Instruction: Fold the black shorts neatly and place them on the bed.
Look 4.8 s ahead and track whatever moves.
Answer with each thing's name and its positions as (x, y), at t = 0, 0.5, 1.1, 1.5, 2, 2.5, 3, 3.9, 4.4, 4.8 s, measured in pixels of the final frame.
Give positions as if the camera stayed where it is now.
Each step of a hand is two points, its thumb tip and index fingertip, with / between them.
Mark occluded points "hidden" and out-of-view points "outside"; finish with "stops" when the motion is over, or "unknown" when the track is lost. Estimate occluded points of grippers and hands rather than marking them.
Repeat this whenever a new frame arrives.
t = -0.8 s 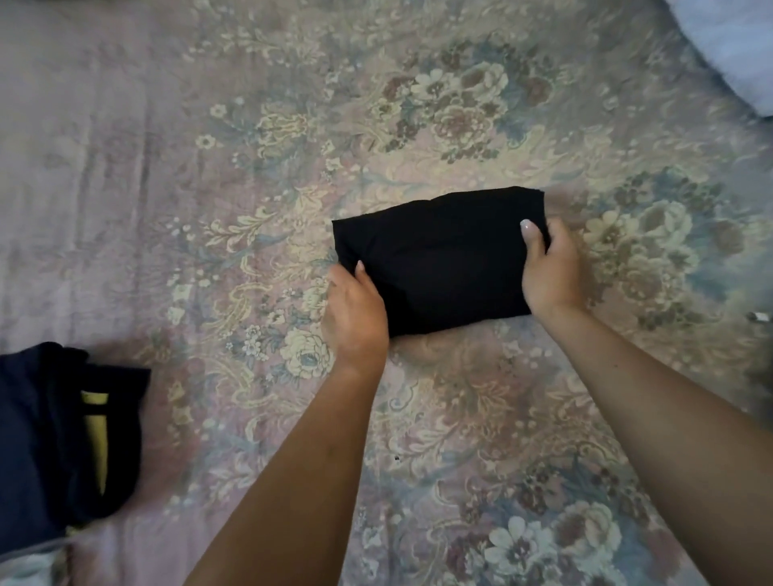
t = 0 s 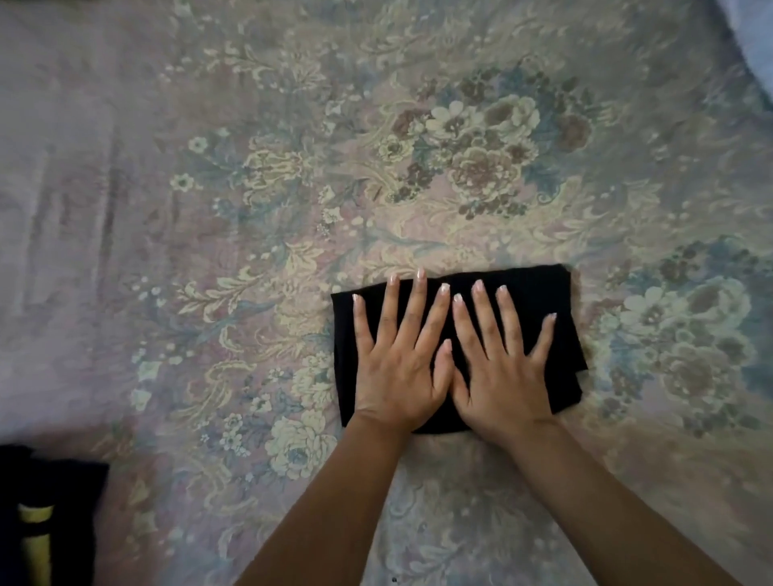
black shorts: (457, 347) (460, 347) (323, 562) outside outside outside outside outside outside hidden
navy garment with yellow trim: (36, 520) (36, 520) (36, 520) (36, 520) (36, 520) (36, 520) (36, 520) (36, 520) outside outside
left hand: (443, 339)/(437, 286) (435, 435)/(429, 338) outside outside outside outside outside outside unknown
right hand: (451, 357)/(460, 297) (443, 434)/(467, 337) outside/(318, 561) outside outside outside outside outside outside outside

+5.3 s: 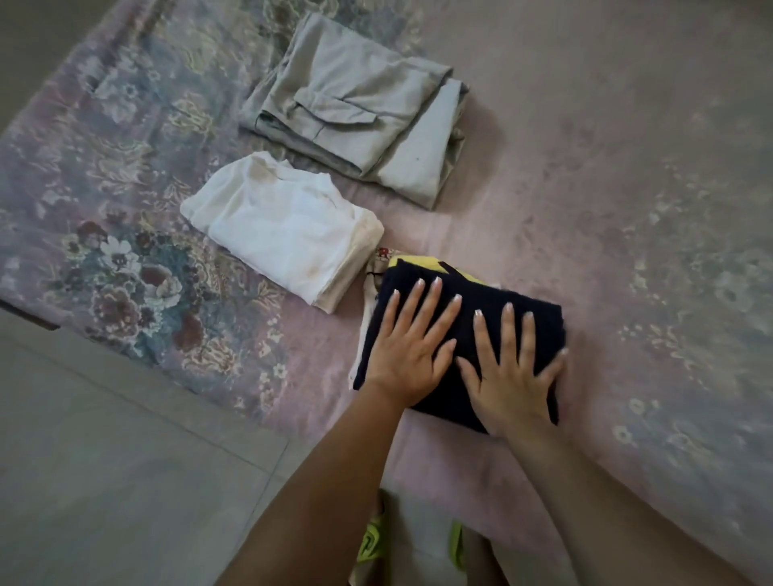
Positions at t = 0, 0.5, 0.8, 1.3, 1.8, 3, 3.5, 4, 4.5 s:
navy garment with yellow trim: (465, 344) (466, 346) (465, 353) (487, 341) (395, 60) (349, 57) stops
folded beige and patterned clothes: (374, 272) (374, 272) (374, 272) (400, 268) (273, 8) (288, 33) stops
folded white clothes: (284, 230) (284, 230) (284, 230) (284, 230) (284, 230) (284, 230) (282, 231) (238, 90) (317, 32)
left hand: (446, 338)/(449, 298) (415, 395)/(451, 358) (420, 388)/(453, 358) (456, 361)/(477, 351) (348, 79)/(376, 67) (247, 170)/(212, 158) (280, 238)/(262, 258) (248, 108)/(198, 120) (323, 43)/(266, 36)
right hand: (459, 355)/(480, 313) (451, 337)/(475, 270) (456, 337)/(460, 275) (492, 331)/(470, 291) (384, 31)/(380, 17) (295, 192)/(315, 163) (286, 231)/(321, 218) (272, 99)/(277, 75) outside

